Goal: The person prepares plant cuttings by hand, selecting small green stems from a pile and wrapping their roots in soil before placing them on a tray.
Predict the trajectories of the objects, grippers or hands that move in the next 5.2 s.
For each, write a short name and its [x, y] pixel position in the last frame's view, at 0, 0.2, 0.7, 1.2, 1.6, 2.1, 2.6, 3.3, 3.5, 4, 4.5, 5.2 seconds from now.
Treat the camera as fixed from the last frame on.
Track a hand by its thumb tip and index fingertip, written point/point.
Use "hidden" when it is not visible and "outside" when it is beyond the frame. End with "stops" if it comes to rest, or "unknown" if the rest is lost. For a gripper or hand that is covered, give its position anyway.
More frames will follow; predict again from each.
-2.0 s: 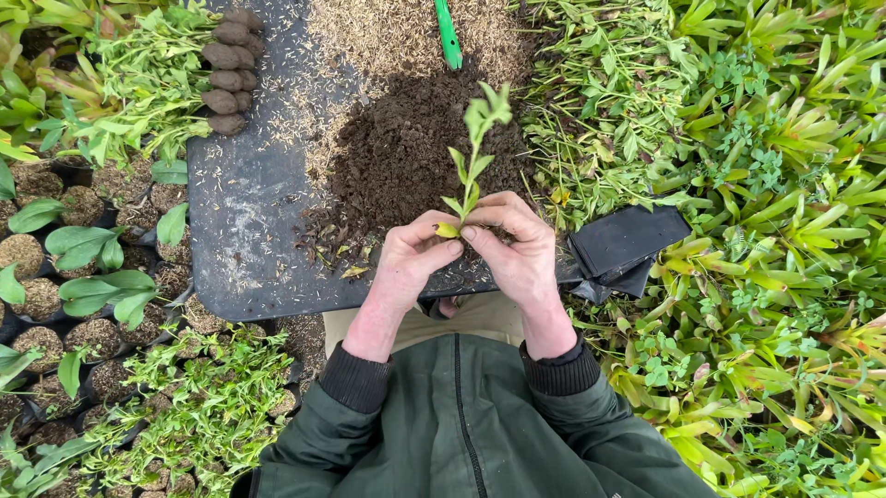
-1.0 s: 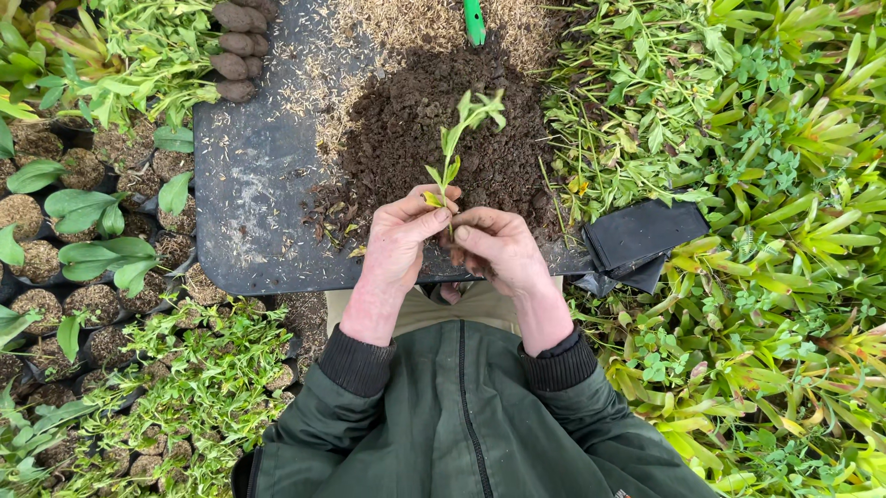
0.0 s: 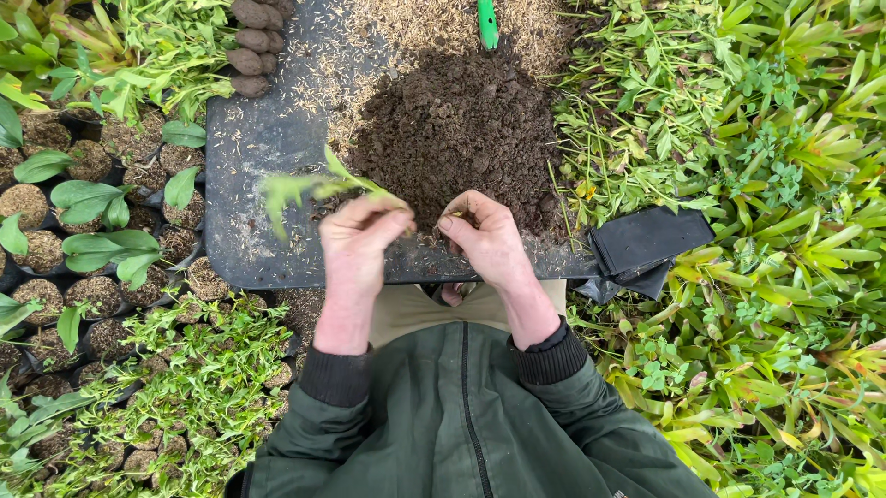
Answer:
bunch of leafy green cuttings: [343, 183] [316, 149] [270, 144] [377, 134] [426, 149] [465, 163] [430, 181] [437, 190] [436, 199] [430, 193] [434, 196] [294, 200]
thin green cutting with small leaves: hidden hidden hidden hidden [558, 190] [504, 214] [476, 221] [469, 196] [469, 197] [444, 193] [454, 199] hidden
left hand: [411, 216]/[405, 207] [345, 205]/[339, 188] [323, 212]/[317, 198] [396, 211]/[389, 191] [445, 220]/[448, 210] [476, 227]/[478, 217] [457, 236]/[455, 233] [442, 243]/[443, 245] [441, 253]/[440, 254] [433, 246]/[433, 242] [433, 251]/[434, 249] [324, 255]/[323, 253]
right hand: [439, 216]/[440, 215] [414, 203]/[406, 200] [368, 195]/[357, 172] [523, 206]/[523, 194] [563, 218]/[572, 216] [538, 191]/[529, 201] [500, 195]/[488, 206] [456, 229]/[456, 227] [478, 202]/[469, 207] [469, 219]/[462, 217] [457, 198]/[460, 191] [478, 190]/[476, 186]

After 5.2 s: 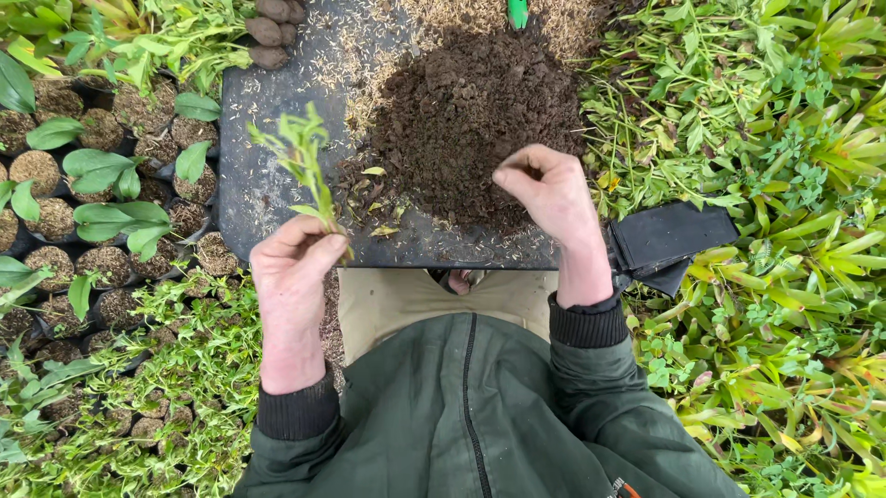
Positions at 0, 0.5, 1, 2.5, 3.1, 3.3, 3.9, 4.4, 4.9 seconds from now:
bunch of leafy green cuttings: [313, 177] [296, 182] [293, 164] [424, 145] [429, 146] [436, 141] [440, 154] [434, 150] [429, 148]
bare thin green stem: hidden hidden hidden hidden [589, 138] [560, 181] [559, 142] stops
left hand: [341, 235]/[340, 233] [327, 236]/[322, 231] [345, 217]/[338, 213] [449, 209]/[449, 212] [453, 211]/[455, 211] [459, 200]/[464, 201] [463, 210]/[466, 211] [455, 208]/[456, 212] [453, 209]/[455, 211]
right hand: [500, 176]/[498, 171] [451, 203]/[456, 201] [364, 219]/[355, 220] [517, 193]/[517, 184] [607, 163]/[605, 156] [569, 173]/[560, 167] [568, 153]/[560, 136] [588, 155]/[594, 149] [612, 177]/[608, 172]

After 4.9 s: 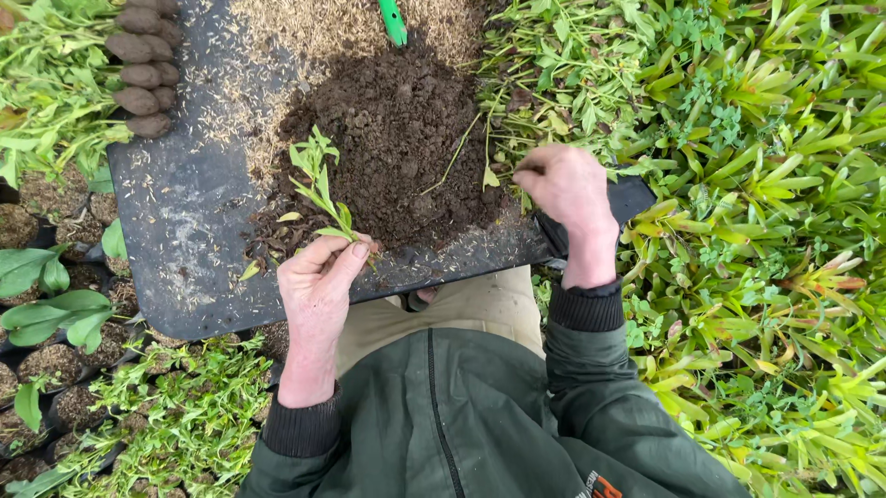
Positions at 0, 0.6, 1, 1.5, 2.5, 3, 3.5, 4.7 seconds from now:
bunch of leafy green cuttings: [323, 191] [333, 194] [330, 198] [361, 194] [320, 210] [345, 208] [326, 215] [239, 249]
leafy cutting with long side stem: hidden [521, 151] [492, 167] [402, 203] [412, 197] [367, 227] hidden hidden
left hand: [364, 246]/[367, 246] [369, 248]/[374, 247] [370, 248]/[374, 245] [395, 238]/[396, 239] [362, 256]/[367, 253] [377, 246]/[380, 243] [376, 255]/[370, 240] [273, 282]/[278, 270]
right hand: [520, 173]/[516, 168] [520, 164]/[505, 153] [525, 169]/[523, 173] [413, 239]/[392, 241] [445, 246]/[442, 222] [395, 264]/[398, 252] [378, 272]/[379, 264] [385, 204]/[388, 213]

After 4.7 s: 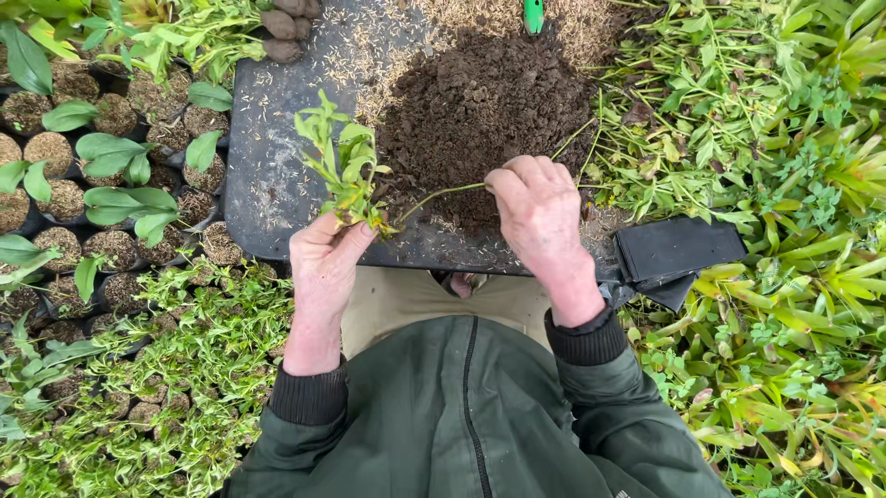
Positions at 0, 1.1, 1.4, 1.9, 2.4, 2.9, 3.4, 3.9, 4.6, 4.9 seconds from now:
bunch of leafy green cuttings: [349, 180] [343, 181] [317, 181] [349, 181] [375, 178] [380, 189] [360, 179] [353, 186] [331, 188] [327, 190]
left hand: [369, 219]/[376, 210] [367, 229]/[372, 234] [348, 227]/[355, 233] [367, 230]/[370, 227] [388, 233]/[393, 229] [408, 240]/[414, 232] [386, 225]/[384, 226] [379, 234]/[376, 240] [351, 249]/[363, 246] [353, 243]/[363, 236]
right hand: [492, 177]/[491, 187] [408, 190]/[395, 189] [405, 195]/[392, 173] [388, 199]/[385, 182] [390, 201]/[394, 180] [382, 202]/[385, 190] [388, 219]/[383, 222] [384, 222]/[381, 227] [427, 185]/[425, 200] [393, 214]/[382, 205]

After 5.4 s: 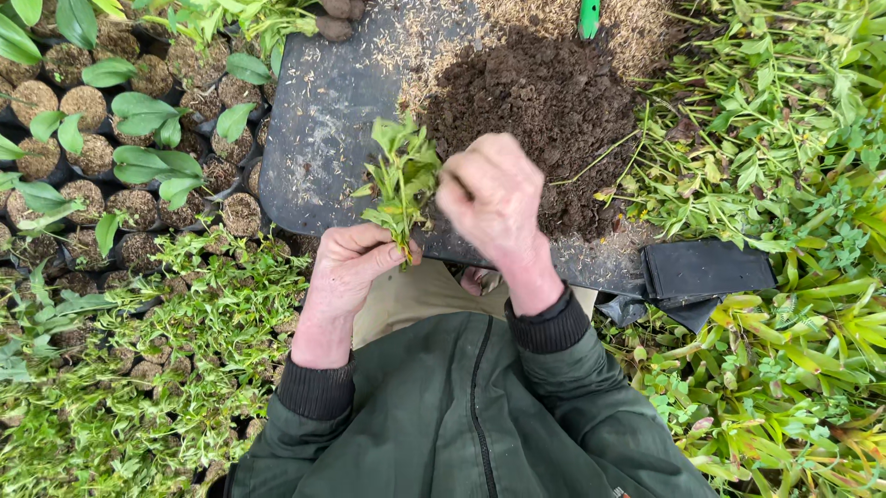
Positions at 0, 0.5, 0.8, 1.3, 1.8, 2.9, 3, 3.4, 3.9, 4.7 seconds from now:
bunch of leafy green cuttings: [401, 188] [343, 164] [377, 159] [414, 161] [438, 169] [458, 162] [463, 167] [455, 166] [442, 162] [425, 156]
green stem with yellowish leaf: [638, 147] [638, 147] [638, 147] [638, 147] [638, 147] [638, 147] [642, 141] [648, 149] [535, 162] [457, 204]
left hand: [409, 251]/[413, 246] [367, 223]/[379, 215] [401, 207]/[405, 198] [447, 222]/[445, 207] [460, 230]/[455, 222] [483, 224]/[483, 219] [491, 227]/[488, 220] [477, 220]/[480, 216] [469, 215]/[470, 212] [452, 206]/[447, 207]
right hand: [455, 168]/[443, 175] [434, 177]/[437, 179] [418, 232]/[417, 214] [454, 228]/[452, 226] [477, 237]/[470, 236] [620, 170]/[629, 168] [618, 172]/[625, 170] [613, 173]/[621, 166] [522, 198]/[528, 171] [461, 222]/[467, 202]

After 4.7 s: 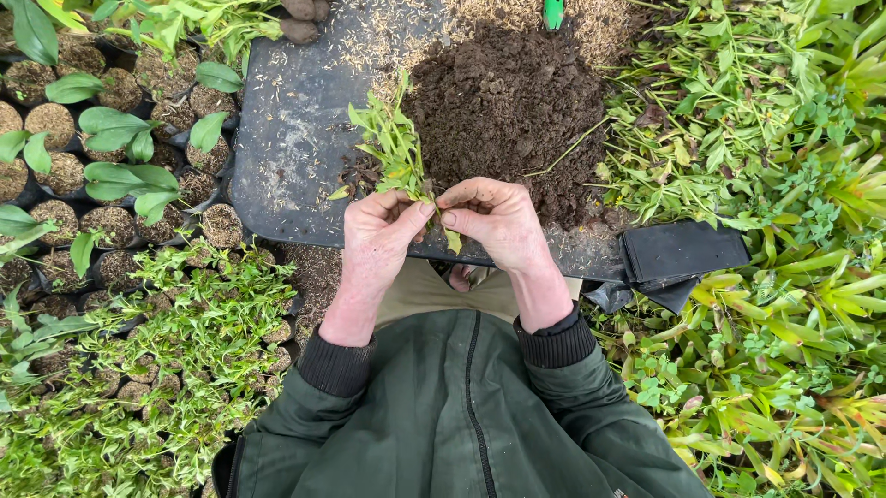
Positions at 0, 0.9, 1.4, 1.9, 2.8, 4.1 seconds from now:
bunch of leafy green cuttings: [399, 155] [386, 169] [409, 177] [411, 175] [362, 162] [335, 165]
green stem with yellowish leaf: [432, 201] [427, 228] [428, 223] [457, 194] [419, 167] [388, 166]
left hand: [429, 203]/[425, 204] [407, 222]/[410, 226] [422, 232]/[422, 234] [428, 233]/[428, 233] [395, 212]/[397, 211] [381, 217]/[386, 215]
right hand: [439, 218]/[443, 198] [453, 183]/[447, 200] [450, 195]/[435, 198] [453, 215]/[446, 218] [449, 228]/[455, 230] [457, 131]/[436, 123]

